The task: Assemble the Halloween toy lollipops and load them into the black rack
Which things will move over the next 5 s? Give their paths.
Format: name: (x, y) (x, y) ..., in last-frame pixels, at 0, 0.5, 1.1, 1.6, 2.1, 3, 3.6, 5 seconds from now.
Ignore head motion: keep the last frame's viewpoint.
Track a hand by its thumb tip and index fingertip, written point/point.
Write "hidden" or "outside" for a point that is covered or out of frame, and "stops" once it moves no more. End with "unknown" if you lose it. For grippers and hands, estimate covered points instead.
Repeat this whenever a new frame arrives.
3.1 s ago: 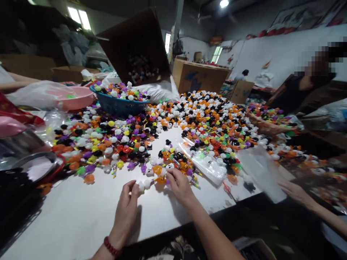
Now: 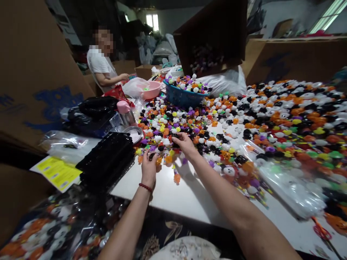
black toy head: (177, 136) (183, 173) (168, 185) (174, 189) (175, 191) (201, 163) hidden hidden
orange-topped lollipop stick: (177, 178) (177, 178) (178, 179) (182, 189) (182, 193) (210, 169) hidden hidden
orange pumpkin toy head: (158, 162) (155, 169) (151, 180) (151, 180) (151, 180) (151, 180) (144, 183) hidden
black-topped lollipop stick: hidden hidden (161, 166) (161, 166) (161, 166) (161, 166) (159, 166) (191, 186)
left hand: (157, 154)/(151, 148) (164, 171)/(164, 164) (166, 182)/(170, 178) (172, 184)/(174, 188) (172, 182)/(173, 190) (160, 184)/(160, 182) (153, 178)/(148, 178) unknown
right hand: (172, 138)/(175, 135) (180, 177)/(183, 170) (182, 180)/(178, 177) (188, 195)/(184, 194) (186, 199)/(184, 200) (212, 174)/(208, 167) (164, 165)/(160, 163) (195, 190)/(190, 182)

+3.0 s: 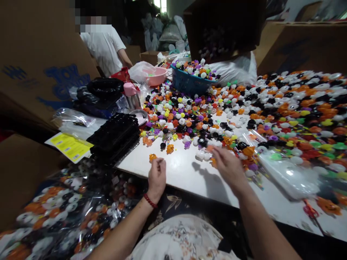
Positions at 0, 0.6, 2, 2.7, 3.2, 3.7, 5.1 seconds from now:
orange pumpkin toy head: (153, 157) (148, 160) hidden (181, 164) (179, 170) (186, 156) (189, 163)
black-topped lollipop stick: (163, 146) (162, 146) (192, 160) (190, 166) (186, 173) (226, 144) hidden
left hand: (163, 160)/(162, 159) (156, 155)/(152, 156) unknown
right hand: (212, 152)/(209, 148) (167, 146)/(162, 144) (196, 164)/(191, 157) (193, 170)/(190, 167) (186, 174)/(182, 175) (226, 147)/(225, 141) (200, 168)/(199, 162)

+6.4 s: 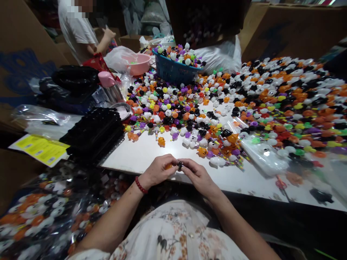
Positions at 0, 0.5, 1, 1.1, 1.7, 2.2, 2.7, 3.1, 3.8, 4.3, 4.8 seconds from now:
orange pumpkin toy head: (170, 165) (168, 164) (173, 161) (174, 160) (175, 162) (176, 164) (176, 164) (202, 152) stops
orange pumpkin toy head: (162, 142) (162, 142) (162, 142) (162, 142) (162, 142) (162, 142) (162, 142) (162, 142) (147, 149) (149, 153) (159, 158)
white-topped lollipop stick: hidden hidden hidden hidden hidden hidden hidden hidden (155, 132) (163, 147) (168, 157)
left hand: (179, 167)/(181, 167) (179, 161)/(177, 164) (171, 153)/(172, 158) (172, 154)/(173, 159) (176, 156)/(175, 160) (174, 156)/(174, 161) (173, 155)/(173, 161) (169, 149)/(171, 155) (154, 146)/(150, 144) (150, 145)/(153, 151) (159, 147)/(162, 157)
right hand: (183, 167)/(177, 161) (178, 171)/(177, 157) (180, 165)/(178, 160) (180, 165)/(179, 160) (183, 165)/(184, 167) (180, 166)/(180, 170) (178, 165)/(178, 166) (188, 154)/(190, 151) (154, 134)/(156, 132) (168, 147)/(165, 145) (170, 158)/(168, 156)

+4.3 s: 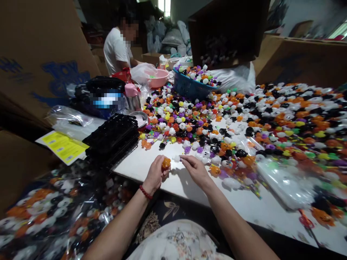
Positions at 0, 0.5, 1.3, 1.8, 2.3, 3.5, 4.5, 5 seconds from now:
orange pumpkin toy head: (166, 164) (174, 171) hidden hidden hidden hidden hidden hidden
white-topped lollipop stick: (177, 159) (183, 170) (224, 146) hidden hidden hidden hidden hidden
black-topped lollipop stick: (162, 147) (162, 147) (167, 147) (197, 156) (209, 156) (200, 173) hidden hidden
black toy head: hidden hidden hidden hidden (178, 142) (193, 175) hidden hidden
purple-topped lollipop stick: hidden hidden (187, 150) (187, 150) (187, 150) (187, 150) (199, 160) (208, 160)
left hand: (165, 156)/(167, 162) (174, 159)/(175, 170) (170, 148)/(167, 142) (185, 145)/(185, 147) (188, 140)/(184, 141) (194, 160)/(194, 169) (197, 146)/(195, 145) (195, 145)/(193, 143)
right hand: (183, 160)/(179, 157) (185, 172)/(182, 169) (226, 149)/(227, 144) (196, 161)/(195, 148) (208, 160)/(206, 153) (196, 174)/(195, 177) (207, 163)/(206, 148) (218, 163)/(214, 156)

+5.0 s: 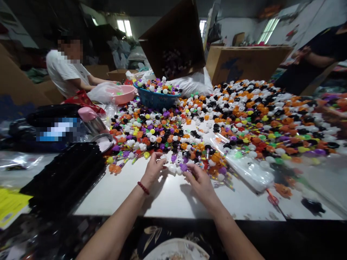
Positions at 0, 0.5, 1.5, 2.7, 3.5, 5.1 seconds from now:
purple-topped lollipop stick: (184, 168) (174, 177) (205, 151) hidden hidden hidden
white ghost toy: (164, 159) (166, 178) hidden hidden hidden hidden
black-topped lollipop stick: hidden hidden hidden (174, 145) (177, 188) (185, 183)
left hand: (165, 158)/(164, 155) (164, 173)/(169, 173) (162, 163)/(162, 170) (158, 157)/(161, 156) (186, 139)/(187, 138) (177, 174)/(178, 184)
right hand: (186, 172)/(184, 165) (178, 180)/(173, 174) (208, 154)/(205, 150) (174, 147)/(173, 144) (181, 193)/(177, 185) (186, 186)/(183, 185)

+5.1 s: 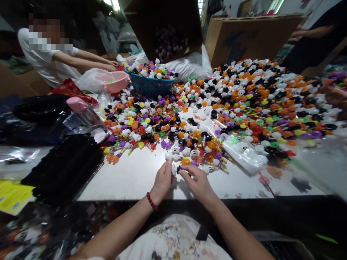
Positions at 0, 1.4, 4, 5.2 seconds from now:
black-topped lollipop stick: (179, 170) (204, 137) hidden hidden
red-topped lollipop stick: hidden hidden (152, 171) (167, 171)
left hand: (171, 161)/(173, 171) (158, 155)/(159, 156) unknown
right hand: (180, 172)/(177, 171) (203, 143)/(203, 140) (147, 167)/(143, 160) (168, 172)/(167, 170)

